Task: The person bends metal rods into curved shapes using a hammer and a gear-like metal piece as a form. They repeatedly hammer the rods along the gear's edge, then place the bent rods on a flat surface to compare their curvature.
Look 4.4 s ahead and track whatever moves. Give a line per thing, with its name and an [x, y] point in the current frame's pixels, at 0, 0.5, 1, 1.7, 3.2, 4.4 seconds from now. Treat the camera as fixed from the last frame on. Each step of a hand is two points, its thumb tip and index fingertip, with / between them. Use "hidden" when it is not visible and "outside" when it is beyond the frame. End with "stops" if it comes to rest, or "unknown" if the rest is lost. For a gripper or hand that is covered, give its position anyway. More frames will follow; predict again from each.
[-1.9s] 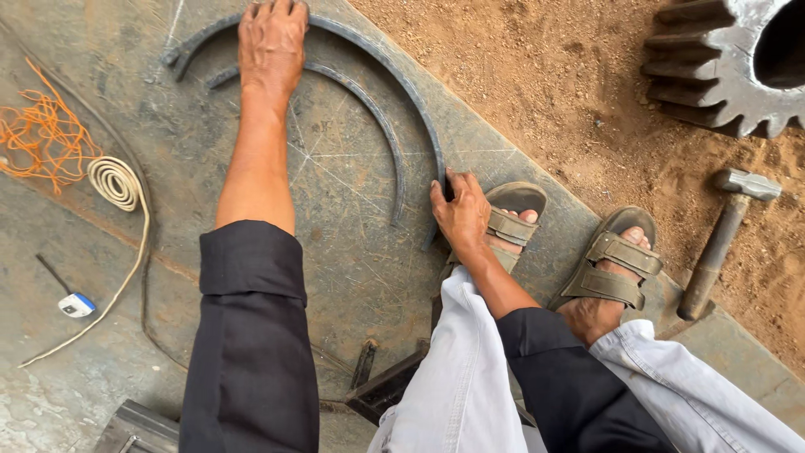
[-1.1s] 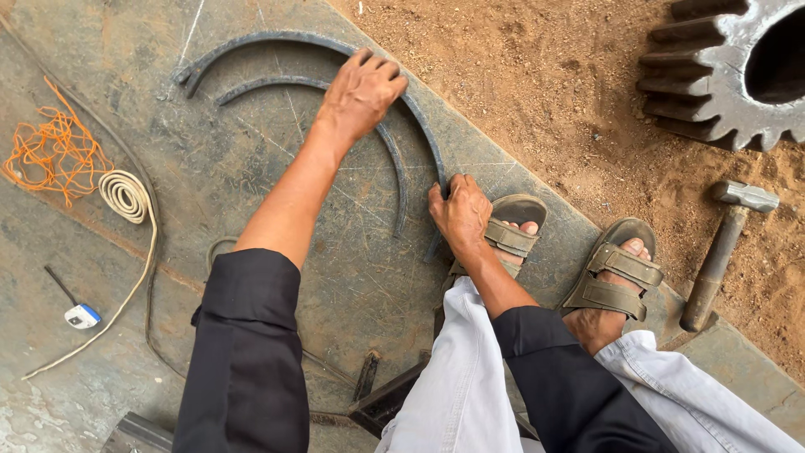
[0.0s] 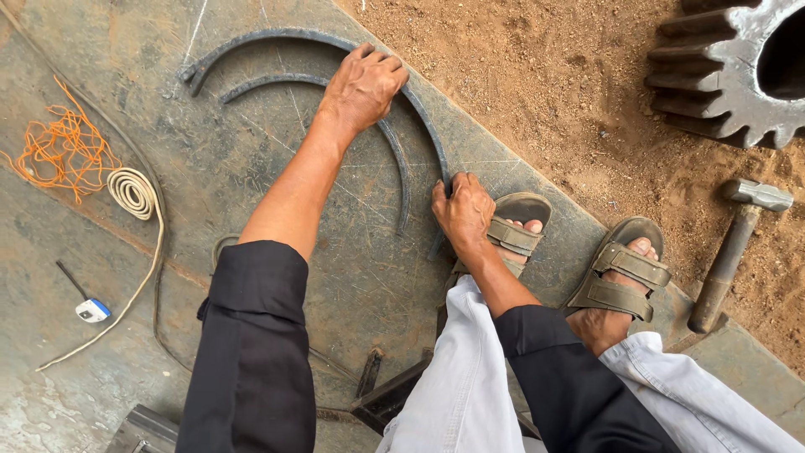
large curved steel rod: [375, 58] [380, 62] [384, 70] [385, 76] [381, 64] [384, 45]
left hand: [388, 81]/[397, 79] [388, 77]/[401, 74] [390, 82]/[392, 81] [381, 83]/[389, 82] [387, 77]/[397, 75] [269, 68]/[260, 61]
right hand: [440, 184]/[455, 187] [449, 192]/[454, 184] [450, 199]/[451, 189] [446, 203]/[446, 192] [449, 196]/[452, 181] [463, 188]/[466, 173]

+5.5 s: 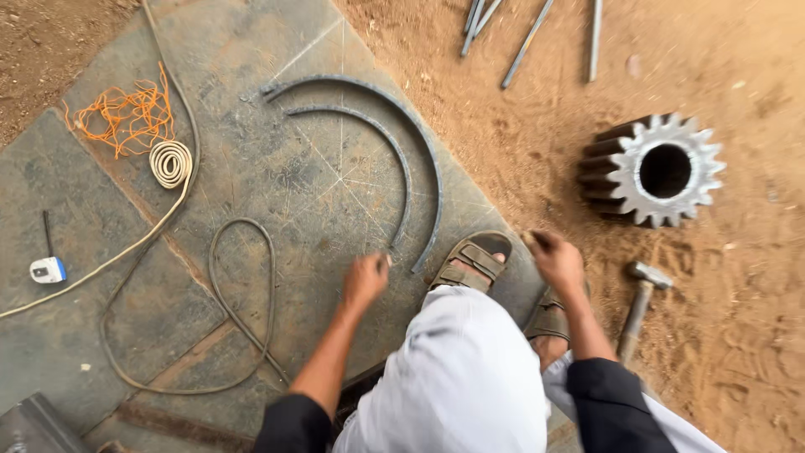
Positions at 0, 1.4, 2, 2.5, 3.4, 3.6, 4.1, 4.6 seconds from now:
large curved steel rod: [392, 103] [411, 98] outside outside outside outside outside outside
left hand: [386, 257]/[382, 255] [428, 251]/[416, 243] outside outside outside/[648, 71] outside/[635, 77] [656, 4]/[617, 90] [662, 27]/[608, 119]

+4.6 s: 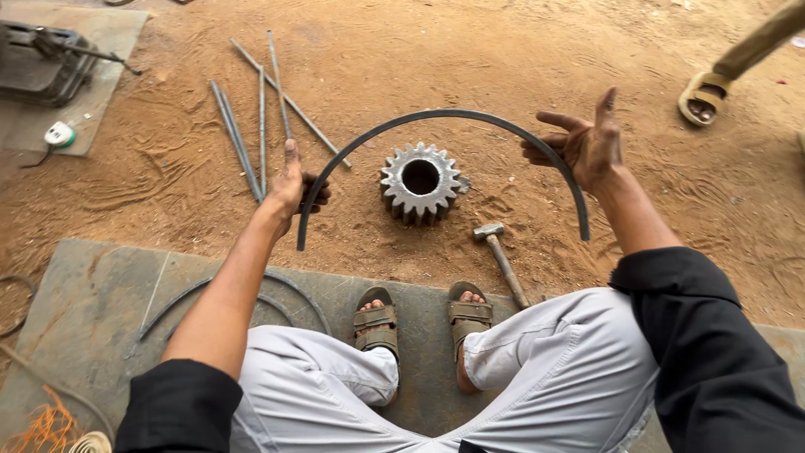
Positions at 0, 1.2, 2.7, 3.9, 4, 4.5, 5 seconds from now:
large curved steel rod: [450, 113] [400, 108] [389, 89] [220, 70] [225, 42] [233, 143] [223, 253]
left hand: [285, 141]/[326, 185] [278, 151]/[271, 171] [257, 153]/[264, 175] [315, 162]/[318, 174] [359, 170]/[348, 170] [143, 193]/[58, 180] [115, 298]/[102, 303]
right hand: [624, 90]/[539, 114] [539, 135]/[508, 168] [514, 157]/[505, 140] [395, 116]/[386, 124] [347, 105]/[338, 120] [325, 189]/[326, 201] [327, 321]/[328, 310]

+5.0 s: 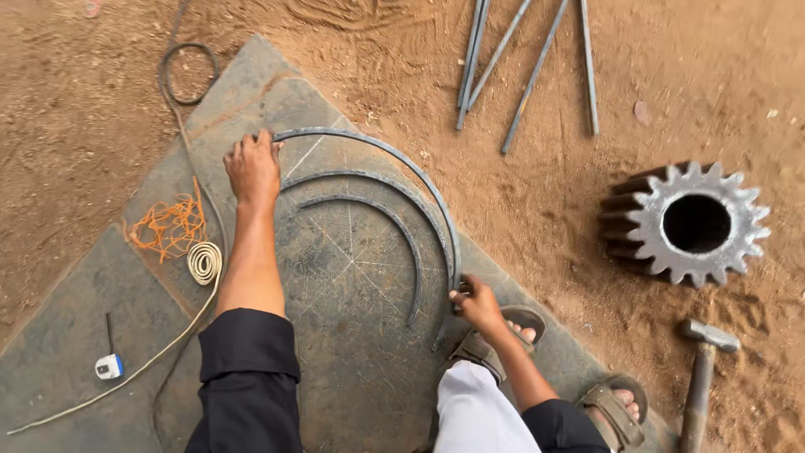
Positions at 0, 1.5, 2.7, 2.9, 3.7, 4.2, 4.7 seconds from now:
large curved steel rod: [396, 154] [408, 203] [413, 212] stops
left hand: [282, 141]/[270, 138] [323, 188]/[320, 177] [333, 183]/[329, 181] [330, 185]/[326, 182] [322, 186]/[324, 182] stops
right hand: [448, 289]/[454, 275] [444, 337]/[455, 329] [443, 334]/[451, 323] [442, 333]/[451, 322] [444, 326]/[455, 314] stops

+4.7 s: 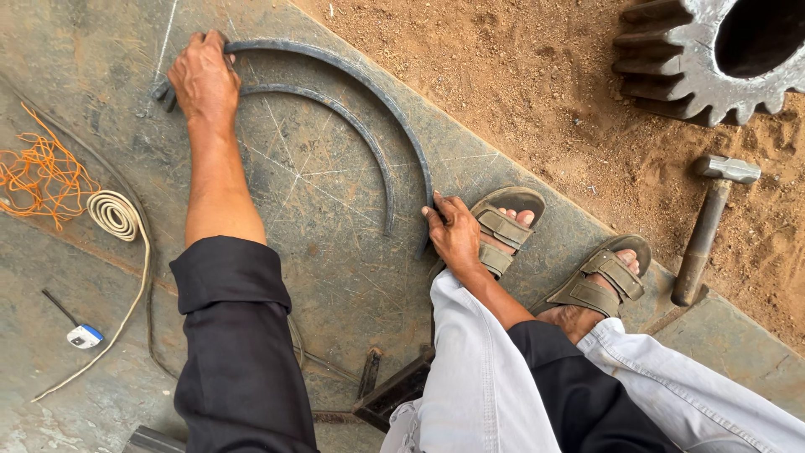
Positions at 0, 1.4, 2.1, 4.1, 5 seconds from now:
large curved steel rod: [352, 70] [345, 62] [354, 73] [357, 74] [362, 86]
left hand: [223, 63]/[217, 46] [284, 40]/[288, 41] [283, 48]/[280, 44] [277, 48]/[276, 40] [267, 56]/[266, 50]
right hand: [426, 209]/[435, 193] [426, 205]/[435, 188] [423, 208]/[431, 193] [436, 207]/[438, 198] [423, 227]/[430, 229]

